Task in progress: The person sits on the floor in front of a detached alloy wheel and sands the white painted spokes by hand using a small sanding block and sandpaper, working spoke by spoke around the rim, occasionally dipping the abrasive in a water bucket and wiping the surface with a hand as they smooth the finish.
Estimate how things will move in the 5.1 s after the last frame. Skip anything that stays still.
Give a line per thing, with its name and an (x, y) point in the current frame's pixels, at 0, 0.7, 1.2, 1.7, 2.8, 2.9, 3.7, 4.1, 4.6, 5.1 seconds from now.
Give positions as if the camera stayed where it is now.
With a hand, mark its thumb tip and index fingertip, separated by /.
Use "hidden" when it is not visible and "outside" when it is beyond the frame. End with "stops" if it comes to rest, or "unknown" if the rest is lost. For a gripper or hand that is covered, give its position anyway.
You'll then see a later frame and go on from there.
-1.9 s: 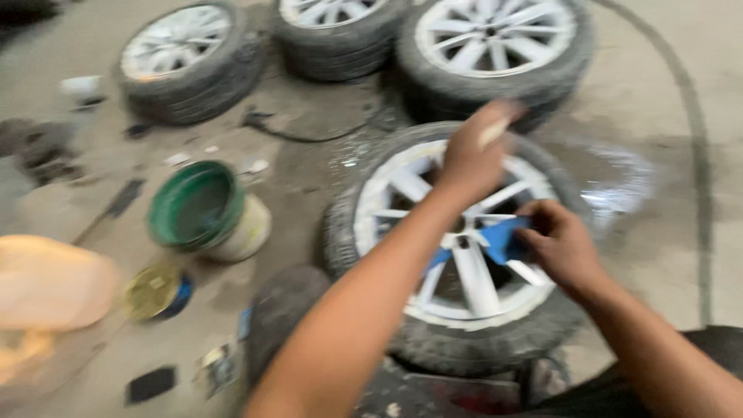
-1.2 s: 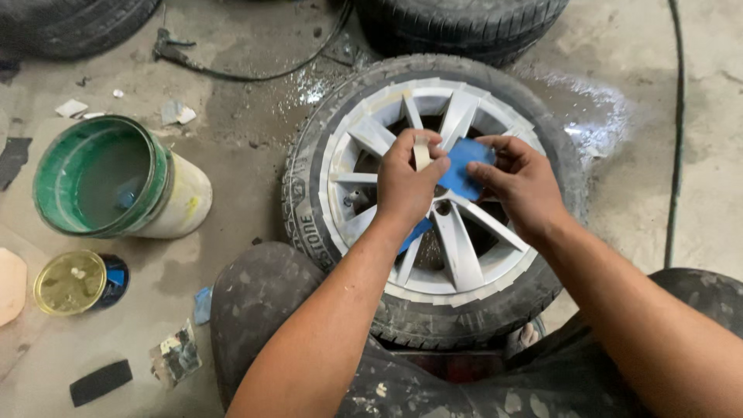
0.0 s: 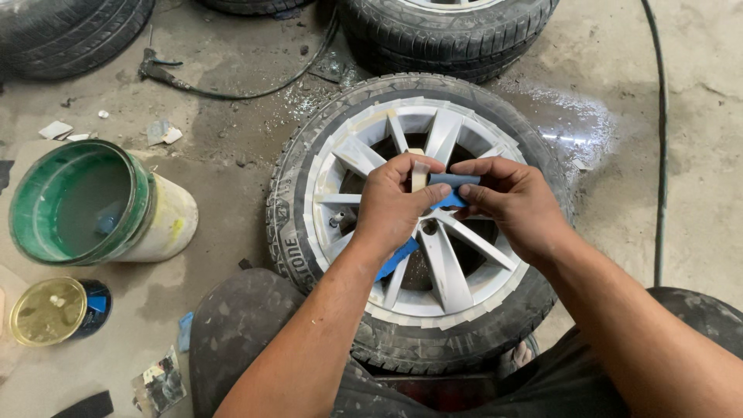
roll of beige masking tape: (418, 174) (419, 176) (421, 174) (419, 169) (417, 179) (417, 179) (418, 185) (419, 179) (421, 180) (426, 190)
blue and grey sandpaper piece: (453, 188) (455, 189) (453, 188) (456, 181) (452, 184) (454, 183) (449, 181) (452, 177) (452, 180) (468, 177)
right hand: (466, 187)/(456, 173) (462, 186)/(453, 172) (466, 186)/(455, 174) (463, 186)/(458, 170) (462, 178)/(452, 178) (463, 179)/(453, 178) (466, 181)/(456, 172) (465, 184)/(459, 166) (464, 183)/(459, 174) (473, 176)/(470, 160)

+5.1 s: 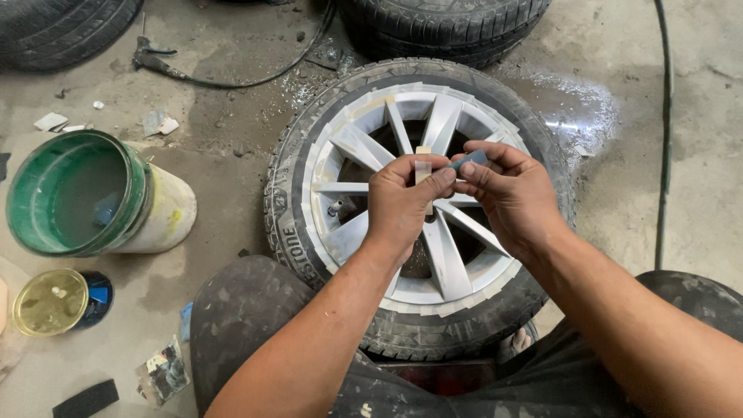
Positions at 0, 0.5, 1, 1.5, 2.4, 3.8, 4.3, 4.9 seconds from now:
roll of beige masking tape: (424, 176) (425, 175) (455, 177) (444, 181) (450, 182) (443, 176) (451, 171) (448, 172)
blue and grey sandpaper piece: (467, 163) (477, 157) (464, 152) (447, 165) (454, 166) (462, 167) (461, 168) (454, 167)
left hand: (450, 171)/(448, 162) (447, 167)/(450, 160) (454, 189)/(436, 129) (449, 175)/(454, 148) (466, 175)/(463, 155) (454, 180)/(454, 150) (451, 178)/(451, 158) (450, 176)/(445, 160)
right hand: (472, 162)/(468, 145) (483, 150)/(485, 139) (472, 157)/(471, 153) (459, 168)/(453, 162) (466, 162)/(464, 164) (461, 174)/(461, 160) (460, 171)/(450, 164) (466, 161)/(454, 167)

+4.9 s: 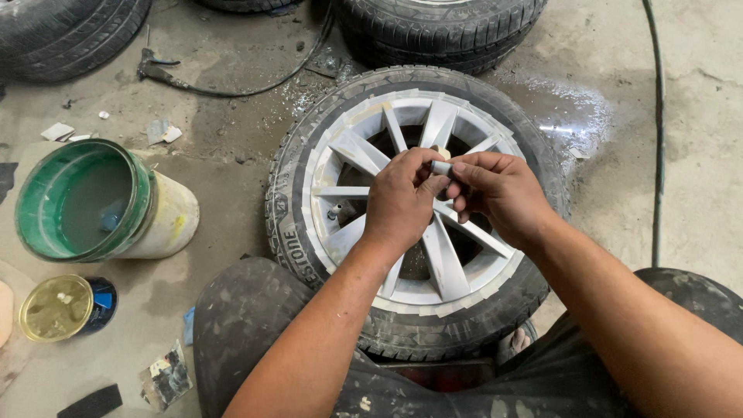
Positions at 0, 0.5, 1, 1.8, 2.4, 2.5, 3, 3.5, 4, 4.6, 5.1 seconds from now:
roll of beige masking tape: (442, 174) (443, 212) (446, 217) (444, 200) (442, 188) (441, 185) (437, 207) (434, 227) (416, 199) (415, 169) (415, 178)
blue and grey sandpaper piece: (448, 170) (452, 173) (453, 171) (445, 178) (453, 172) (453, 171) (456, 174) (444, 181) (440, 182) (446, 175) (442, 183)
left hand: (445, 178)/(440, 162) (443, 181)/(443, 179) (447, 184)/(453, 175) (447, 188)/(448, 150) (447, 186)/(450, 170) (446, 184)/(451, 184) (445, 185)/(448, 194) (435, 185)/(443, 196) (422, 171)/(422, 165) (435, 168)/(426, 153) (445, 181)/(430, 168)
right hand: (460, 164)/(448, 169) (450, 182)/(445, 168) (452, 173)/(446, 168) (458, 175)/(452, 174) (470, 165)/(446, 160) (469, 166)/(445, 160) (447, 184)/(455, 176) (446, 188)/(451, 183) (450, 181)/(438, 186) (442, 190)/(435, 197) (443, 193)/(438, 192)

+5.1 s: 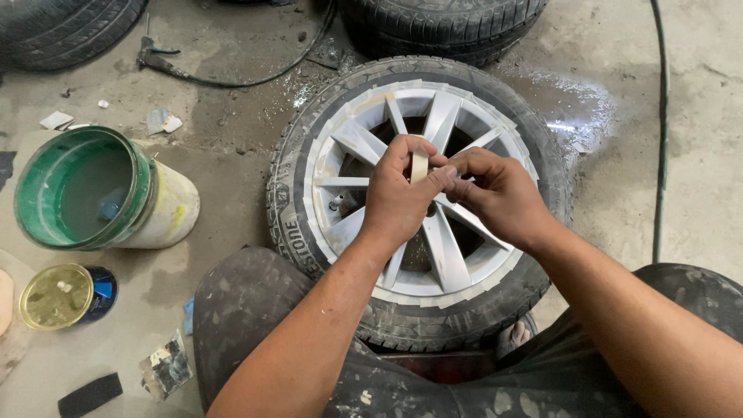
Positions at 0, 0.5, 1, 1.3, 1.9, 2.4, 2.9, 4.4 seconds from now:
roll of beige masking tape: (419, 167) (421, 176) (410, 167) (423, 178) (432, 179) (430, 187) (436, 215) (454, 207)
blue and grey sandpaper piece: (446, 172) (446, 177) (457, 163) (458, 165) (457, 173) (459, 184) (442, 198) (451, 170)
left hand: (449, 170)/(434, 157) (455, 179)/(434, 167) (435, 159)/(423, 155) (444, 168)/(439, 164) (461, 181)/(455, 174) (455, 190)/(453, 184) (446, 180)/(450, 184) (454, 173)/(462, 184)
right hand: (446, 182)/(441, 182) (444, 191)/(454, 180) (461, 169)/(459, 149) (459, 176)/(456, 149) (467, 171)/(467, 173) (468, 180)/(462, 180) (459, 197)/(457, 188) (460, 170)/(464, 168)

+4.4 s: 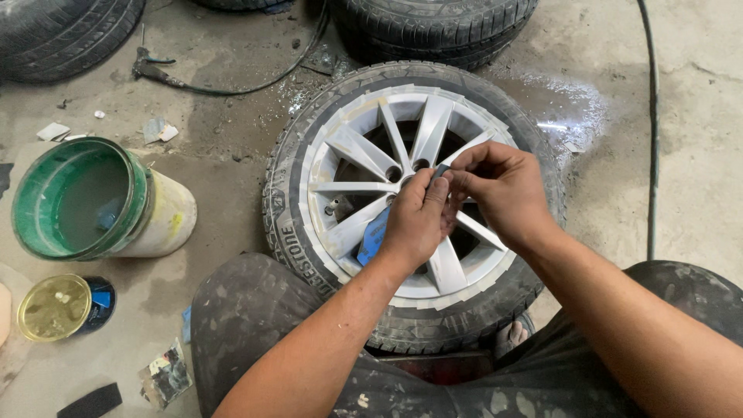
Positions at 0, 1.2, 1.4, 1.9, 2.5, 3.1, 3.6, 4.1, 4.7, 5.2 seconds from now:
roll of beige masking tape: (447, 209) (471, 260) (470, 252) (438, 195) (446, 181) (446, 184) (439, 191) (438, 188) (437, 186) (439, 182)
blue and grey sandpaper piece: (442, 173) (459, 189) (455, 183) (500, 148) (452, 159) (456, 170) (447, 166) (454, 170) (447, 173) (445, 173)
left hand: (445, 176)/(454, 186) (456, 200)/(477, 227) (457, 194)/(474, 221) (441, 169)/(460, 167) (446, 196)/(436, 129) (447, 196)/(453, 155) (444, 174)/(453, 154) (439, 169)/(448, 164) (449, 193)/(449, 157) (449, 180)/(452, 159)
right hand: (451, 172)/(455, 170) (468, 183)/(455, 181) (469, 183)/(454, 172) (513, 127)/(511, 116) (456, 178)/(460, 160) (453, 177)/(466, 164) (456, 172)/(473, 150) (450, 178)/(454, 163) (448, 181)/(449, 174) (456, 168)/(451, 178)

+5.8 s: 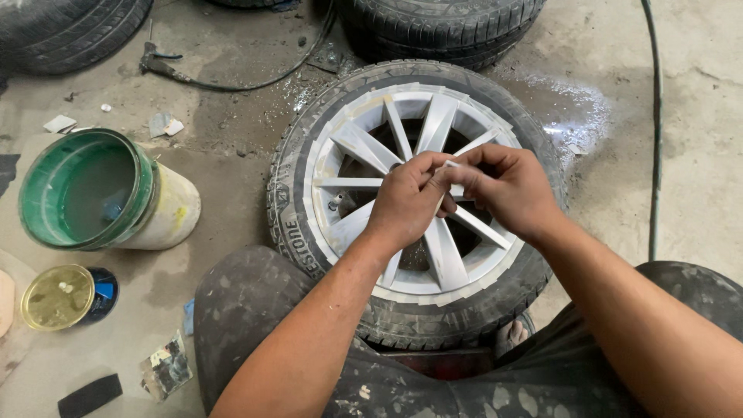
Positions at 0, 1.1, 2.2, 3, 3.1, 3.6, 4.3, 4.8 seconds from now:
roll of beige masking tape: (442, 195) (455, 208) (448, 185) (415, 165) (420, 172) (412, 169) (433, 163) (324, 141)
blue and grey sandpaper piece: (454, 167) (481, 165) (476, 169) hidden hidden hidden (513, 135) (458, 180)
left hand: (454, 169)/(461, 167) (463, 175)/(467, 197) (459, 179)/(456, 194) (450, 172)/(454, 175) (451, 173)/(453, 180) (450, 178)/(452, 176) (459, 191)/(466, 187) (296, 112)/(319, 112)
right hand: (458, 166)/(453, 173) (462, 166)/(462, 152) (455, 167)/(462, 172) (461, 154)/(460, 161) (459, 157)/(459, 165) (459, 156)/(458, 173) (500, 135)/(497, 153) (435, 176)/(443, 188)

